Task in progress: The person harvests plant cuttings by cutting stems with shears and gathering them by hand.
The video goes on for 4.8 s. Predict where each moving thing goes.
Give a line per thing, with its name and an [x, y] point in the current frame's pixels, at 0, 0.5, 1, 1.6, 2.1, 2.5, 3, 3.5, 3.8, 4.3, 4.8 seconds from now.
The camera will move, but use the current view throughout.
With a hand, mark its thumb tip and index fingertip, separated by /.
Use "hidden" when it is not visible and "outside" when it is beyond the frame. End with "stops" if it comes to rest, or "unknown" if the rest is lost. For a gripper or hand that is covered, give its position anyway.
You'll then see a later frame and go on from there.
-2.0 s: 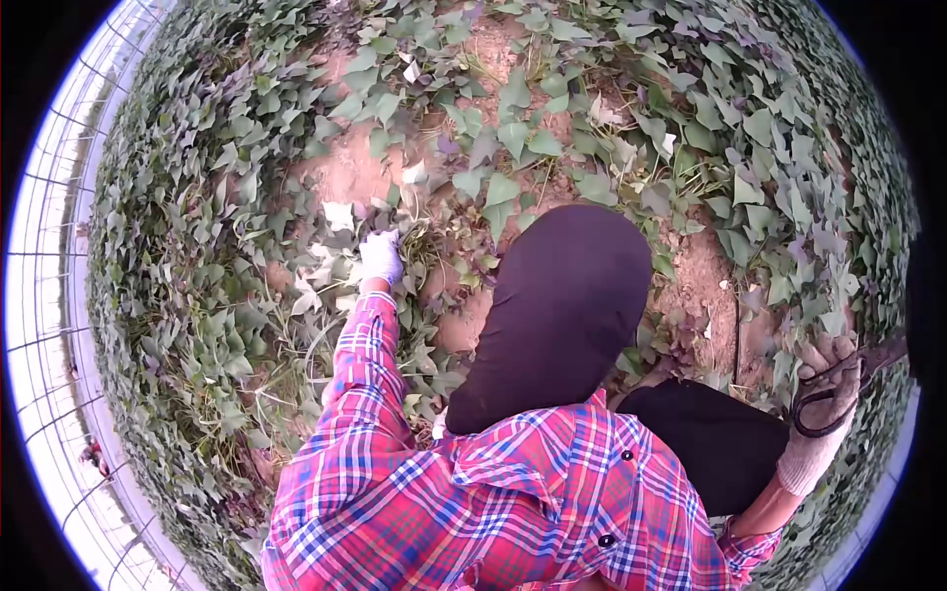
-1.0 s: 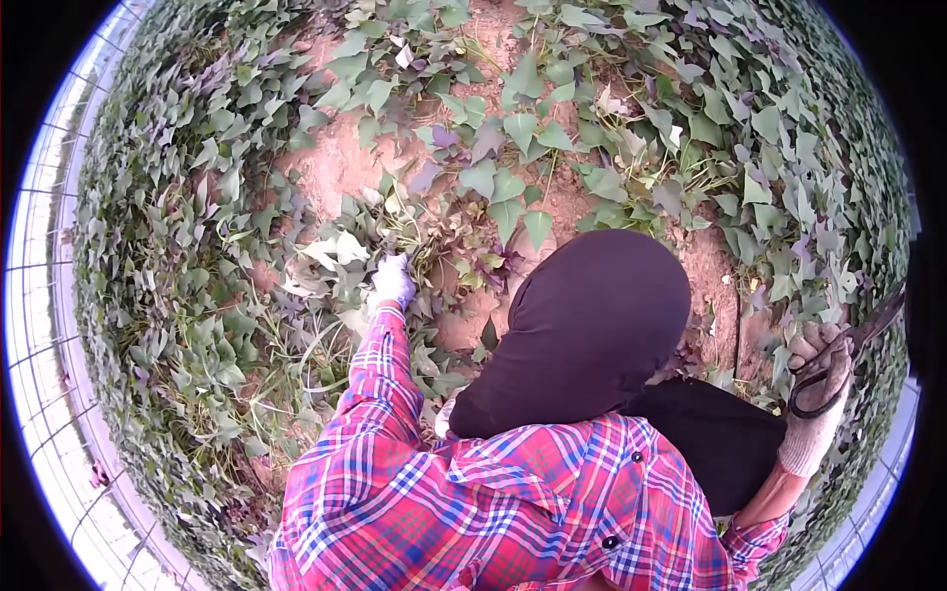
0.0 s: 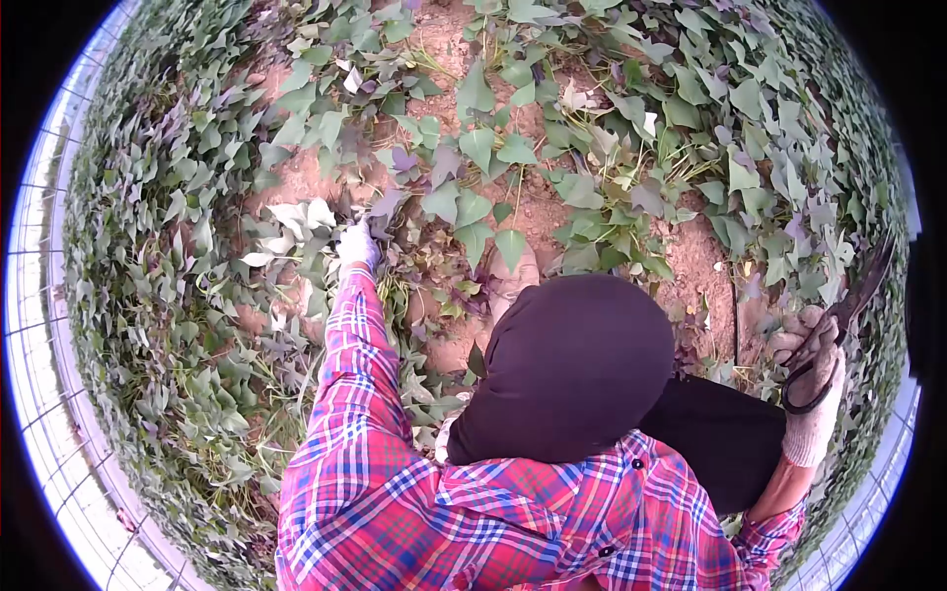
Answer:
black metal shears: [838, 322] [861, 423] [834, 426] [819, 360] [768, 264] hidden hidden hidden hidden hidden hidden
bundle of leafy vine cuttings: [340, 248] [337, 253] [324, 223] [325, 239] [326, 253] stops
left hand: [368, 242]/[363, 219] [354, 263]/[346, 252] [372, 208]/[367, 192] [763, 210]/[765, 204] [716, 202]/[721, 205] [543, 157]/[536, 174] [504, 190]/[499, 202] [517, 161]/[512, 168] [529, 193]/[523, 196] [545, 395]/[539, 389] [516, 375]/[509, 359]
right hand: [836, 335]/[814, 321] [866, 413]/[853, 391] [831, 437]/[817, 425] [823, 369]/[803, 374] [771, 255]/[761, 266] [739, 259]/[740, 250] [734, 220]/[736, 215] [741, 211]/[745, 207] [735, 242]/[740, 237] [780, 272]/[773, 270] [810, 330]/[802, 328]

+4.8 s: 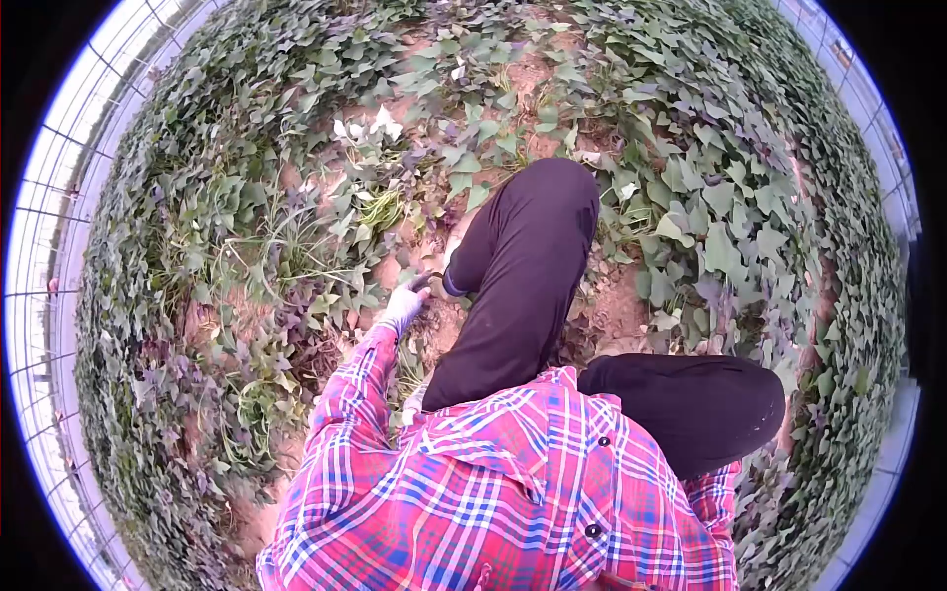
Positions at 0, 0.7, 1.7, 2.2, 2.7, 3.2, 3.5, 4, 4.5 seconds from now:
black metal shears: hidden hidden [724, 278] [567, 181] [535, 178] [534, 174] [529, 176] [543, 187] [774, 262]
leafy vine cutting: hidden [483, 157] [501, 178] [495, 168] [500, 166] [492, 170] [497, 173] [481, 200] hidden
left hand: [429, 288]/[432, 278] [427, 309]/[424, 307] [495, 183]/[497, 176] [490, 162]/[489, 165] [489, 156]/[489, 156] [497, 165]/[498, 152] [502, 164]/[500, 159] [475, 167]/[473, 164] [569, 194]/[567, 187]
right hand: [711, 403]/[704, 400] [731, 394]/[724, 396] [726, 292]/[724, 305] [578, 172]/[563, 204] [541, 163]/[524, 197] [540, 158]/[519, 186] [534, 161]/[513, 183] [539, 176]/[538, 197] [772, 258]/[763, 278]

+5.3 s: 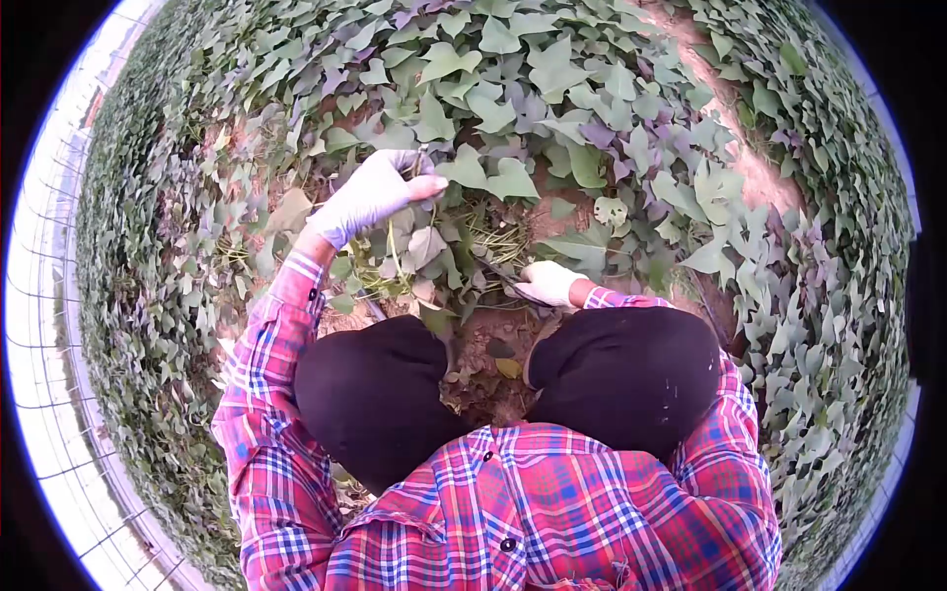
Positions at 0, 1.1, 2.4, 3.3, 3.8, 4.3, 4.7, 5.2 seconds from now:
black metal shears: [511, 281] [550, 274] [515, 226] [512, 241] [531, 295] [605, 279] [611, 253] [583, 261]
bunch of leafy vine cuttings: [407, 229] [431, 226] [449, 219] [374, 164] [390, 159] [430, 231] [511, 210] [494, 241]
left hand: [445, 193]/[437, 196] [453, 219]/[449, 212] [468, 202]/[472, 195] [390, 168]/[381, 163] [424, 169]/[424, 162] [438, 230]/[442, 223] [540, 204]/[527, 201] [527, 255]/[512, 248]
right hand: [510, 289]/[530, 288] [544, 274]/[564, 285] [523, 206]/[510, 251] [502, 240]/[520, 263] [536, 299]/[559, 298] [592, 273]/[617, 289] [598, 243]/[602, 274] [585, 256]/[583, 288]

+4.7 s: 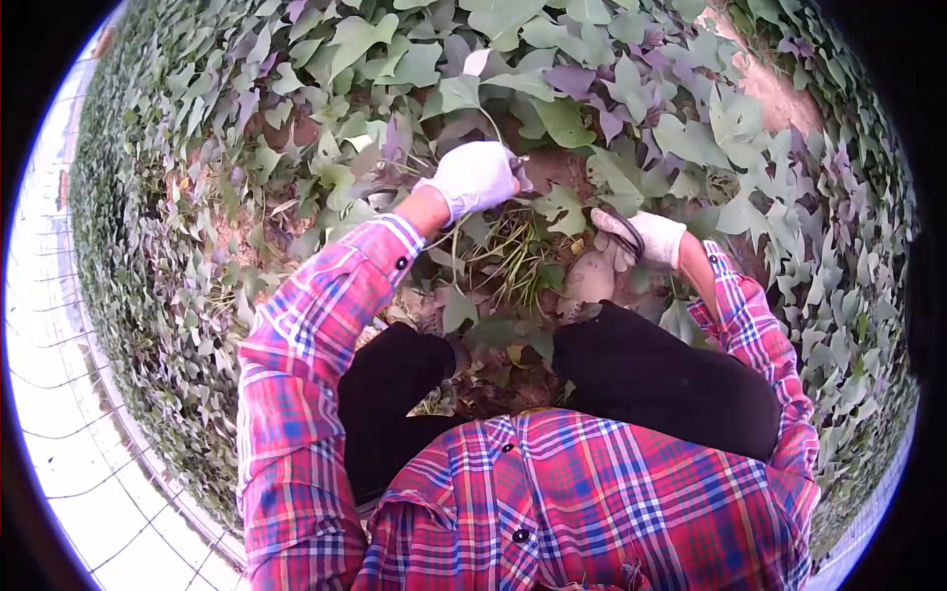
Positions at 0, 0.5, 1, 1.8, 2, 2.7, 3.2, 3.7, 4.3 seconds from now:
black metal shears: [614, 225] [582, 235] [576, 237] hidden hidden [614, 197] [525, 225] [521, 222] [548, 230]
bunch of leafy vine cuttings: [481, 199] [476, 225] [479, 229] [361, 279] [371, 281] [438, 168] [425, 165] [425, 173] [445, 301]
left hand: [514, 184]/[499, 181] [518, 232]/[500, 227] [522, 233]/[502, 228] [325, 232]/[327, 227] [351, 241]/[348, 234] [467, 144]/[459, 131] [438, 161]/[442, 147] [432, 168]/[431, 152] [491, 325]/[477, 301]
right hand: [595, 217]/[607, 250] [583, 231]/[588, 263] [566, 229]/[573, 257] [570, 316]/[592, 311] [572, 315]/[593, 307] [611, 176]/[596, 209] [540, 197]/[510, 232] [535, 201]/[513, 228] [543, 264]/[529, 254]

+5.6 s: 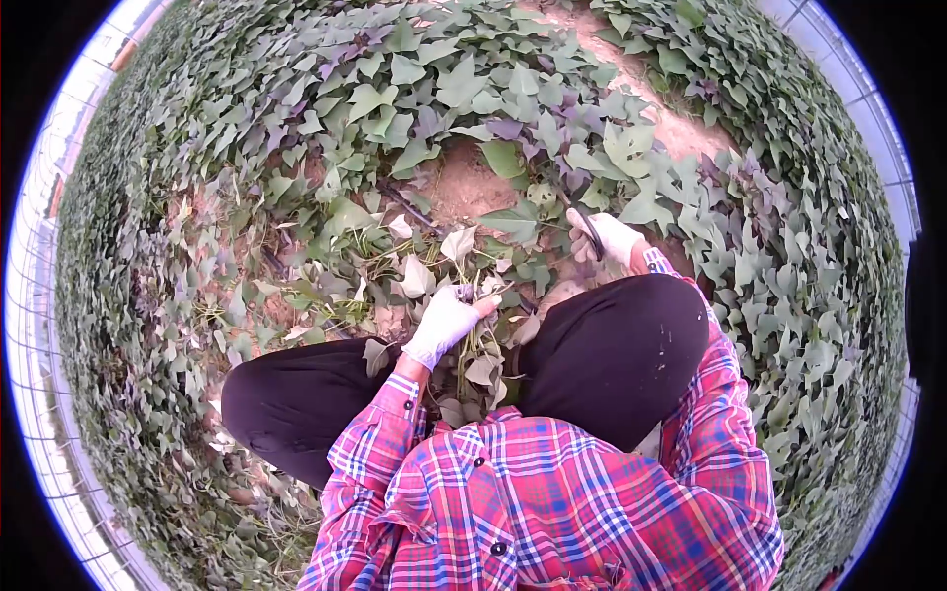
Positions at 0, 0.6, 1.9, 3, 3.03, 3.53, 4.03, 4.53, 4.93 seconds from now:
black metal shears: [580, 219] [625, 224] [624, 214] hidden hidden [547, 256] [540, 291] [566, 211] [577, 228]
bunch of leafy vine cuttings: [466, 303] [544, 268] [491, 271] [488, 286] [487, 287] [521, 302] [497, 284] [454, 277] [506, 218]
left hand: [492, 300]/[482, 300] [557, 259]/[566, 254] [466, 221]/[473, 225] [470, 244]/[477, 245] [470, 244]/[477, 246] [511, 284]/[515, 279] [487, 248]/[486, 254] [429, 257]/[433, 255] [508, 197]/[504, 186]
right hand: [574, 210]/[578, 234] [619, 212]/[609, 232] [619, 201]/[614, 222] [575, 227]/[572, 232] [575, 227]/[572, 231] [542, 265]/[545, 261] [534, 291]/[534, 283] [563, 224]/[554, 227] [526, 237]/[531, 240]

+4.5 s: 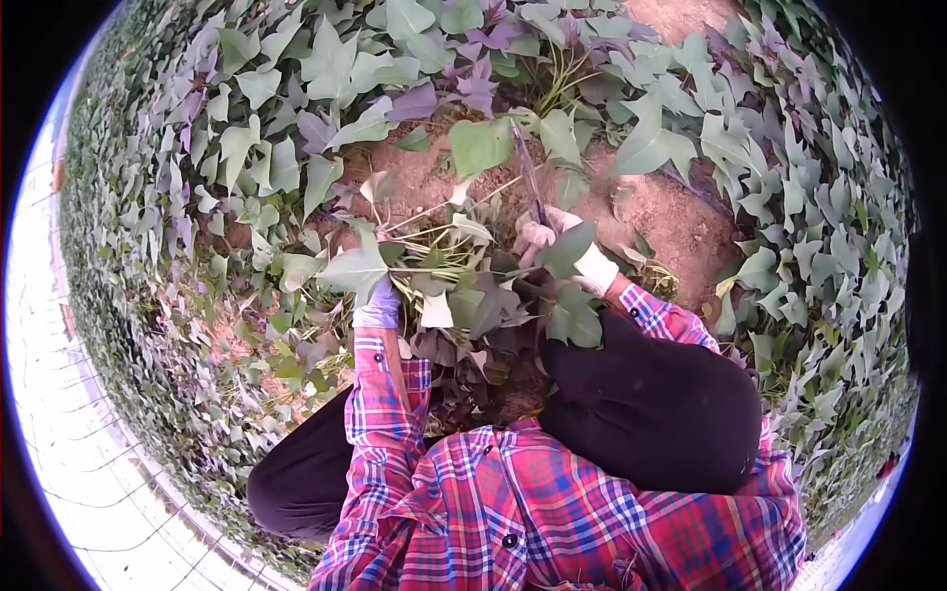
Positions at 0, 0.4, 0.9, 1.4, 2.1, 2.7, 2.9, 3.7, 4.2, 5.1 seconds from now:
black metal shears: [533, 192] [559, 194] [583, 196] [535, 200] [583, 146] [528, 172] [520, 174] [518, 178] [494, 168] [563, 182]
bunch of leafy vine cuttings: [436, 273] [447, 246] [444, 238] [425, 253] [450, 249] [444, 242] [446, 236] [450, 236] [453, 265] [474, 236]
left hand: [399, 265]/[405, 255] [437, 220]/[431, 193] [440, 199]/[419, 173] [407, 212]/[384, 205] [453, 208]/[444, 187] [439, 172]/[432, 168] [445, 168]/[436, 165] [439, 164]/[428, 148] [449, 234]/[440, 205] [498, 202]/[483, 185]
right hand: [533, 217]/[522, 222] [500, 209]/[510, 205] [574, 181]/[567, 189] [523, 184]/[528, 213] [567, 194]/[571, 199] [555, 184]/[557, 194] [546, 190]/[544, 192] [506, 163]/[506, 183] [490, 197]/[487, 199] [554, 162]/[541, 178]

